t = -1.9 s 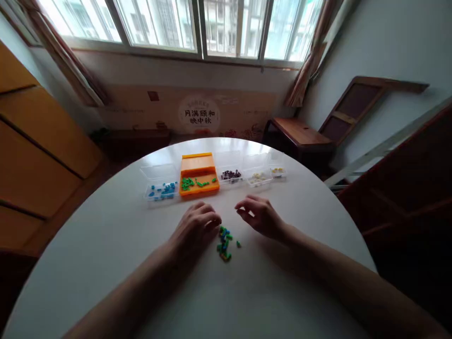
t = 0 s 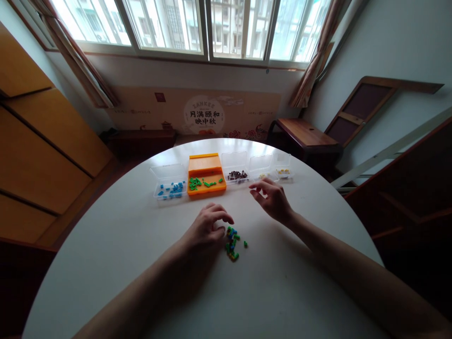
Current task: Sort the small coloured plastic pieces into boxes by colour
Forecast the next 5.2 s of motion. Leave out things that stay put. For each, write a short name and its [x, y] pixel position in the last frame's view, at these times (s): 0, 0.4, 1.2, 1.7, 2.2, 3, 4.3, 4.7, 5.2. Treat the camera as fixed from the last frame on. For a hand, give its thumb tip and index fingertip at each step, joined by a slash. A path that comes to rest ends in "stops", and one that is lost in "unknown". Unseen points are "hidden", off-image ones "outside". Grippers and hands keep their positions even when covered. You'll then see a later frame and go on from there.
small green plastic piece: hidden hidden [236, 221] [192, 184] hidden hidden hidden hidden hidden
small dark brown plastic piece: hidden hidden hidden hidden hidden hidden [237, 218] [245, 197] [237, 170]
left hand: [221, 227]/[233, 226] [228, 229]/[232, 230] [238, 223]/[235, 223] [192, 184]/[191, 182] [219, 207]/[219, 205] [232, 228]/[236, 230] [238, 218]/[236, 222] [234, 219]/[232, 224] [232, 218]/[231, 224]
right hand: [253, 191]/[249, 189] [253, 202]/[248, 201] [239, 220]/[239, 223] [236, 223]/[235, 223] [242, 215]/[240, 215] [242, 217]/[240, 218] [241, 216]/[238, 219] [248, 198]/[245, 198] [238, 169]/[237, 170]

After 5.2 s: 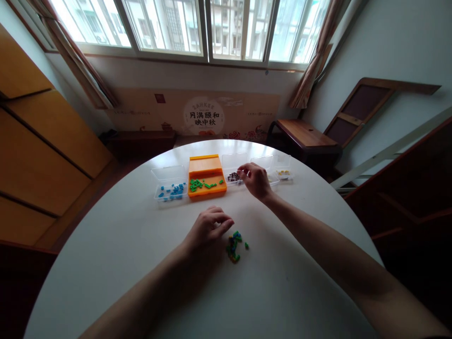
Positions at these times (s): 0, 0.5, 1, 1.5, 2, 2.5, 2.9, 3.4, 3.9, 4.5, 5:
small blue plastic piece: hidden hidden hidden [236, 226] [235, 224] [219, 205] [175, 186] hidden hidden hidden hidden
left hand: [234, 220]/[233, 226] [227, 239]/[237, 239] [236, 233]/[237, 235] [237, 224]/[235, 229] [236, 225]/[234, 229] [220, 207]/[219, 207] [176, 183]/[175, 186] [233, 229]/[236, 228] [236, 231]/[239, 230] [239, 218]/[239, 224] [237, 219]/[238, 220]
right hand: [239, 171]/[238, 172] [247, 239]/[248, 234] [244, 239]/[243, 237] [236, 230]/[239, 230] [237, 226]/[237, 227] [239, 225]/[236, 223] [239, 227]/[235, 226] [246, 217]/[242, 215] [246, 217]/[242, 216] [242, 222]/[241, 223] [243, 219]/[241, 220]

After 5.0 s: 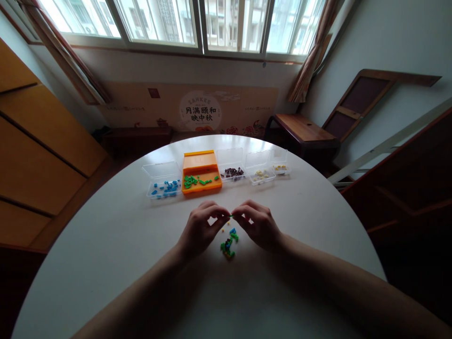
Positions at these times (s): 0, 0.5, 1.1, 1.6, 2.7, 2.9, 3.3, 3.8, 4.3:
small green plastic piece: [231, 215] [194, 183] hidden hidden hidden hidden hidden hidden hidden
small yellow plastic piece: [228, 224] [228, 224] [228, 225] [232, 218] [280, 166] [287, 163] [283, 168] hidden hidden
small yellow plastic piece: [222, 231] [222, 231] [222, 231] [222, 231] [222, 231] [222, 231] [224, 227] [226, 223] [227, 219]
left hand: [229, 217]/[230, 218] [192, 183]/[191, 183] [226, 224]/[232, 224] [232, 215]/[230, 218] [224, 208]/[228, 217] [224, 208]/[229, 218] [217, 236]/[224, 235] [224, 227]/[223, 233] [230, 217]/[228, 223]
right hand: [235, 217]/[233, 218] [235, 218]/[234, 218] [237, 217]/[236, 217] [234, 221]/[233, 220] [280, 164]/[280, 165] [288, 162]/[286, 162] [284, 168]/[282, 167] [259, 185]/[256, 186] [230, 226]/[230, 223]

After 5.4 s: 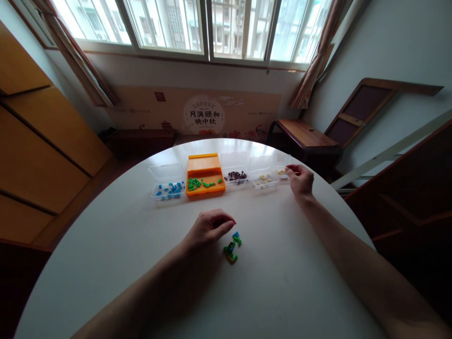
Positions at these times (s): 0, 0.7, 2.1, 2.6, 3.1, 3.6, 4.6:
small blue plastic piece: [235, 234] hidden [234, 223] [234, 217] [222, 204] [172, 182] hidden
left hand: [235, 224]/[235, 227] [233, 235]/[240, 235] [232, 218]/[232, 224] [229, 217]/[232, 215] [218, 205]/[219, 205] [172, 183]/[167, 182] [222, 214]/[224, 212]
right hand: [286, 168]/[286, 168] [279, 177]/[277, 176] [235, 224]/[237, 224] [238, 218]/[236, 220] [237, 221]/[238, 223] [242, 230]/[236, 231] [241, 228]/[239, 230]

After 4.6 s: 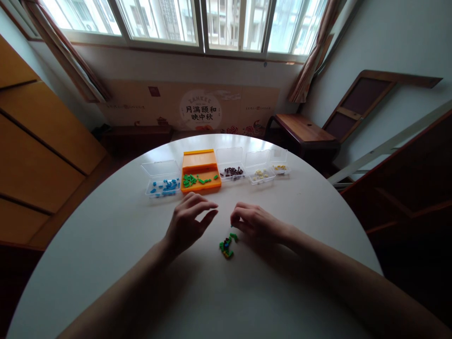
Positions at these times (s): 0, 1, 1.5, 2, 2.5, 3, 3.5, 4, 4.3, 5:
small blue plastic piece: [232, 227] [223, 214] [180, 185] [177, 183] hidden hidden hidden hidden hidden hidden
small blue plastic piece: [227, 243] [227, 243] [227, 243] [227, 243] hidden hidden hidden [228, 221] [229, 218] [176, 182]
left hand: [216, 211]/[217, 208] [220, 214]/[220, 216] [181, 186]/[180, 187] [174, 184]/[175, 182] [202, 199]/[204, 199] [209, 206]/[210, 207] [211, 209]/[213, 209] [223, 226]/[231, 227] [221, 222]/[226, 223] [175, 183]/[172, 183]
right hand: [236, 224]/[234, 227] [232, 220]/[228, 218] [232, 235]/[227, 232] [235, 236]/[228, 235] [231, 246]/[228, 249] [228, 248]/[225, 246] [227, 239]/[224, 241] [228, 222]/[228, 223] [229, 218]/[228, 220] [229, 219]/[228, 217]

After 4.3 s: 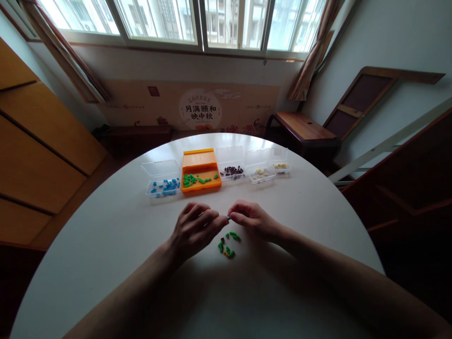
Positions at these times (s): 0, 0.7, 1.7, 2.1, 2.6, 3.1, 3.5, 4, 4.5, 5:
small blue plastic piece: [229, 218] [176, 182] hidden hidden hidden hidden hidden hidden hidden hidden
small dark brown plastic piece: [222, 240] [222, 240] hidden hidden hidden [228, 223] [227, 220] [232, 214] [242, 172] hidden
left hand: [222, 222]/[227, 223] [175, 183]/[172, 183] [223, 241]/[226, 243] [222, 240]/[226, 244] [224, 235]/[223, 239] [227, 221]/[224, 226] [227, 220]/[226, 223] [221, 214]/[221, 217] [219, 215]/[219, 220] [223, 221]/[230, 215]
right hand: [229, 217]/[229, 219] [229, 219]/[228, 216] [238, 217]/[234, 214] [237, 217]/[233, 214] [235, 222]/[231, 220] [230, 225]/[230, 224] [230, 223]/[228, 223] [232, 214]/[234, 215] [244, 172]/[245, 175] [242, 178]/[240, 177]

